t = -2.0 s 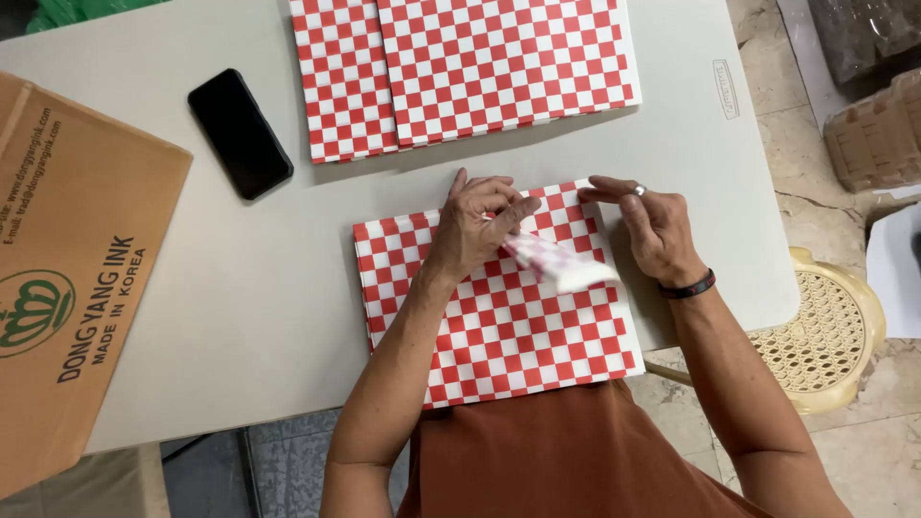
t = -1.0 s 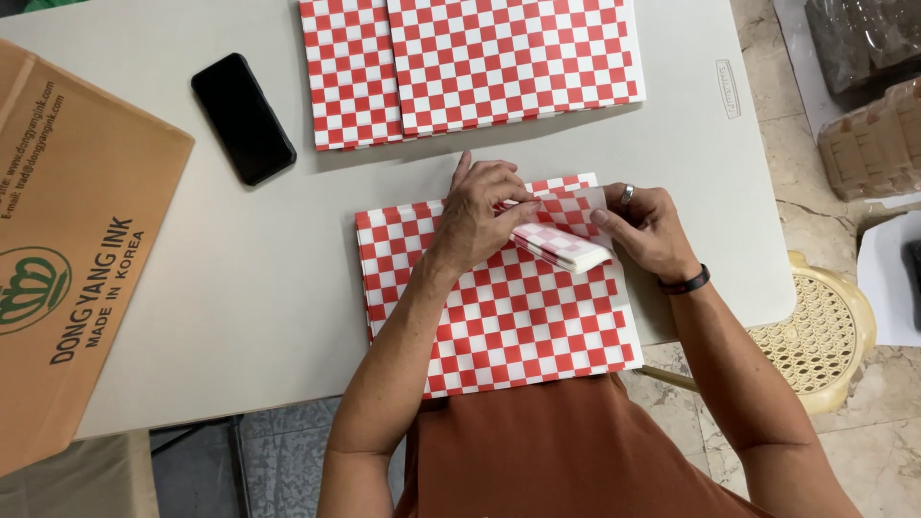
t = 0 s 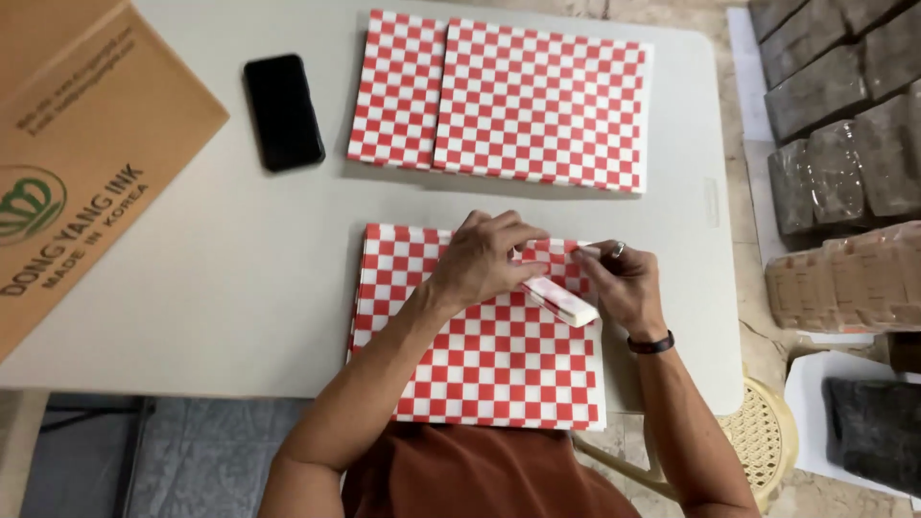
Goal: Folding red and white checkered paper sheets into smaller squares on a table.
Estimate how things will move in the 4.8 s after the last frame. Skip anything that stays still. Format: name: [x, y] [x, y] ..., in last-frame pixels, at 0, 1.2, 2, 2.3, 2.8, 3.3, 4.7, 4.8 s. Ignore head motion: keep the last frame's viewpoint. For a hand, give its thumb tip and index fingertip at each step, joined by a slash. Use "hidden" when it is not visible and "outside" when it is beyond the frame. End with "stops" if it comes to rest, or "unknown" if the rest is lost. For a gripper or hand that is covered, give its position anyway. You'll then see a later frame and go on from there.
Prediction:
red and white checkered paper sheets: [482, 324] [489, 324] [515, 323] [499, 320] stops
left hand: [543, 270]/[547, 239] [541, 243]/[545, 221] [544, 244]/[530, 275] [537, 251]/[514, 256] [539, 249]/[517, 257] [542, 242]/[529, 266] [551, 267]/[552, 227] [551, 253]/[535, 265]
right hand: [567, 254]/[573, 259] [589, 273]/[587, 270] [608, 260]/[584, 242] [599, 263]/[575, 241] [607, 279]/[575, 246] [621, 261]/[596, 229] [640, 260]/[615, 222] [634, 259]/[609, 225]

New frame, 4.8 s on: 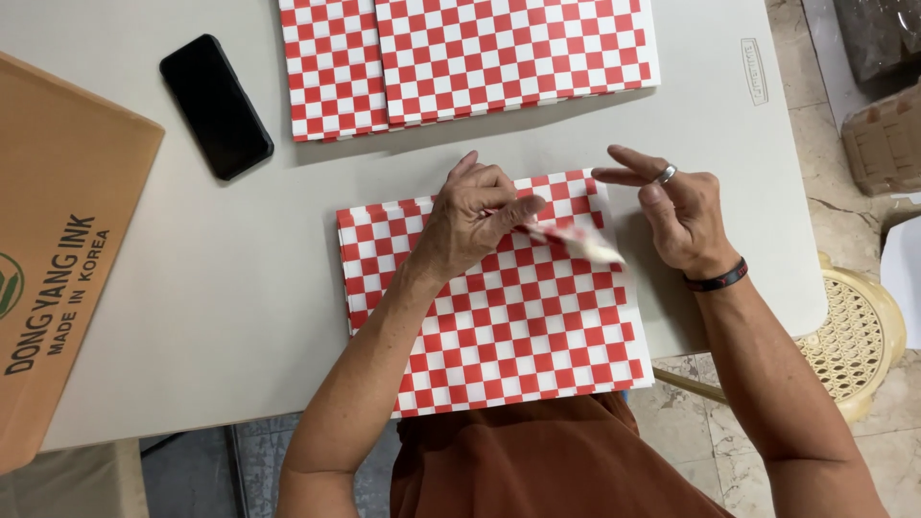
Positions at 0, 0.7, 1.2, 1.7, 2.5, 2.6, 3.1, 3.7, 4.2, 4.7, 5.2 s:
left hand: [541, 205]/[529, 222] [536, 212]/[535, 186] [542, 216]/[544, 172] [543, 223]/[523, 216] [545, 223]/[525, 212] [543, 222]/[532, 196] [546, 209]/[525, 230] [539, 217]/[533, 207] [537, 214]/[534, 206] [534, 211]/[520, 175] [545, 205]/[532, 224]
right hand: [650, 186]/[612, 149] [615, 201]/[582, 166] [647, 207]/[607, 147] [615, 201]/[581, 171] [617, 193]/[583, 165] [613, 197]/[579, 169] [633, 184]/[591, 165] [612, 206]/[579, 176] [601, 223]/[569, 189] [602, 229]/[566, 187] [662, 180]/[613, 155]

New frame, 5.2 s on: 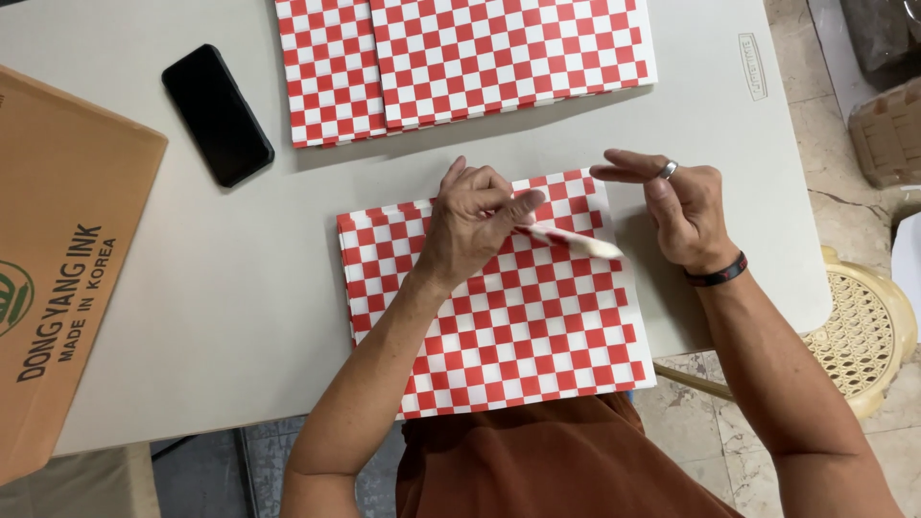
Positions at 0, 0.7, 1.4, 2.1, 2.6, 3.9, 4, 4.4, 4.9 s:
left hand: [542, 205]/[530, 223] [543, 215]/[536, 174] [541, 219]/[530, 198] [540, 215]/[526, 205] [547, 212]/[517, 228] [538, 200]/[524, 225] [545, 209]/[519, 231] [538, 211]/[515, 220] [543, 210]/[513, 222]
right hand: [659, 177]/[610, 152] [634, 193]/[587, 160] [624, 197]/[580, 170] [616, 196]/[575, 173] [624, 183]/[584, 166] [638, 184]/[592, 162] [631, 181]/[589, 166] [614, 199]/[573, 178] [622, 188]/[584, 173]

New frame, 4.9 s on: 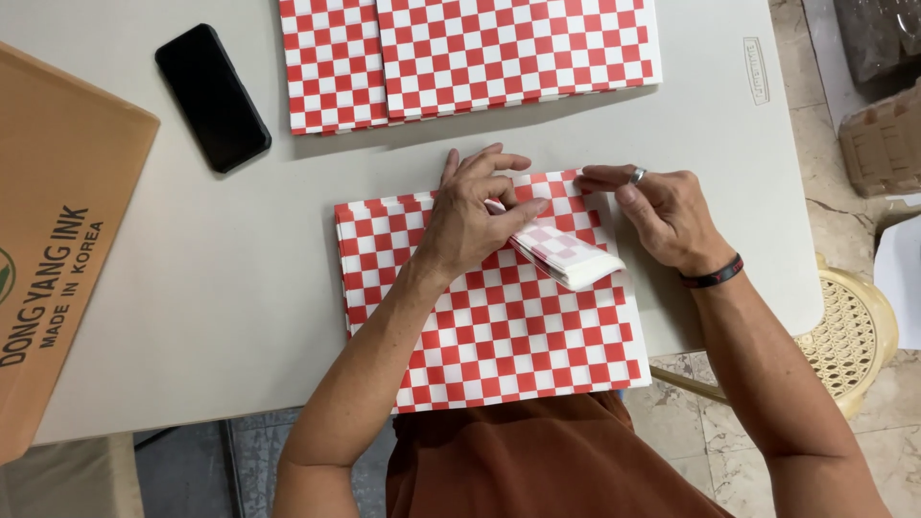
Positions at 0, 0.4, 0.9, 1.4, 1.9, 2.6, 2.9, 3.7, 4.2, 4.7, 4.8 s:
left hand: [544, 206]/[514, 217] [547, 210]/[536, 172] [547, 207]/[513, 217] [545, 207]/[525, 206] [544, 201]/[514, 219] stops
right hand: [625, 185]/[586, 169] [649, 179]/[601, 148] [626, 183]/[585, 165] [630, 194]/[583, 165] [620, 188]/[582, 167] [629, 183]/[591, 166] [617, 192]/[578, 173] [625, 184]/[585, 166] [618, 189]/[580, 172] [612, 200]/[574, 179] [612, 203]/[573, 178]

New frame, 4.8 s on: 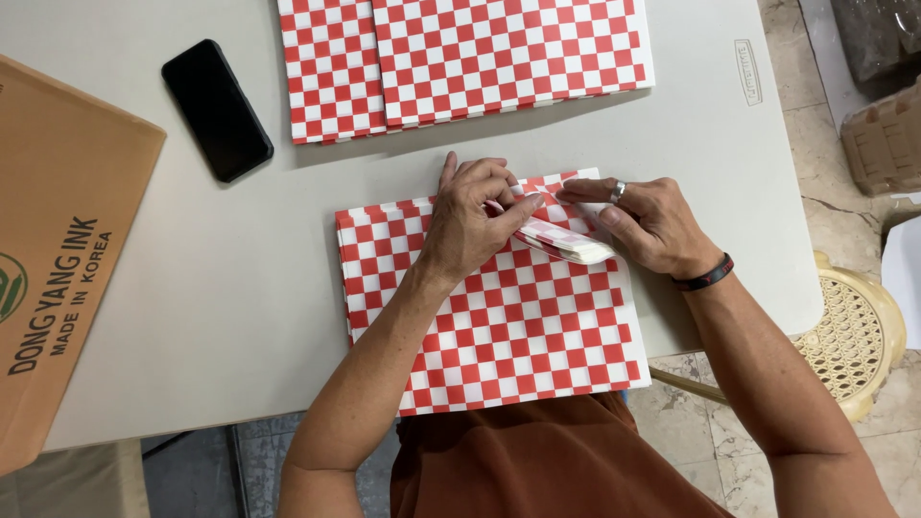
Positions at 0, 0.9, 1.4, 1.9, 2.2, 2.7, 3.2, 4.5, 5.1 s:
left hand: [539, 203]/[513, 217] [545, 205]/[512, 225] [544, 201]/[510, 226] [545, 194]/[521, 189] [544, 201]/[507, 223] [546, 202]/[516, 208] [539, 200]/[511, 220] stops
right hand: [605, 205]/[568, 182] [614, 220]/[578, 163] [609, 187]/[573, 162] [642, 185]/[595, 159] [619, 184]/[582, 167] [619, 190]/[574, 167] [615, 182]/[581, 172] [612, 194]/[572, 178] [639, 190]/[591, 164]

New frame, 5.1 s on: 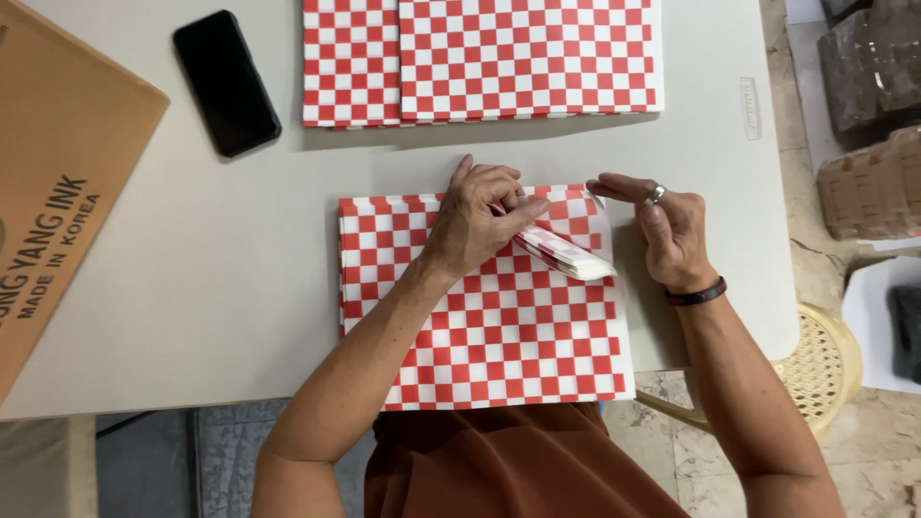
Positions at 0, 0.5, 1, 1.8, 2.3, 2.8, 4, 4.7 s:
left hand: [546, 208]/[514, 222] [556, 209]/[524, 232] [551, 211]/[526, 209] [548, 207]/[515, 225] [556, 208]/[530, 225] [552, 210]/[519, 222] [556, 225]/[545, 190] [545, 211]/[561, 195]
right hand: [647, 207]/[601, 177] [634, 199]/[590, 184] [647, 199]/[600, 170] [622, 208]/[582, 188] [646, 192]/[598, 181] [616, 212]/[579, 189] [658, 195]/[613, 167] [603, 214]/[606, 233]

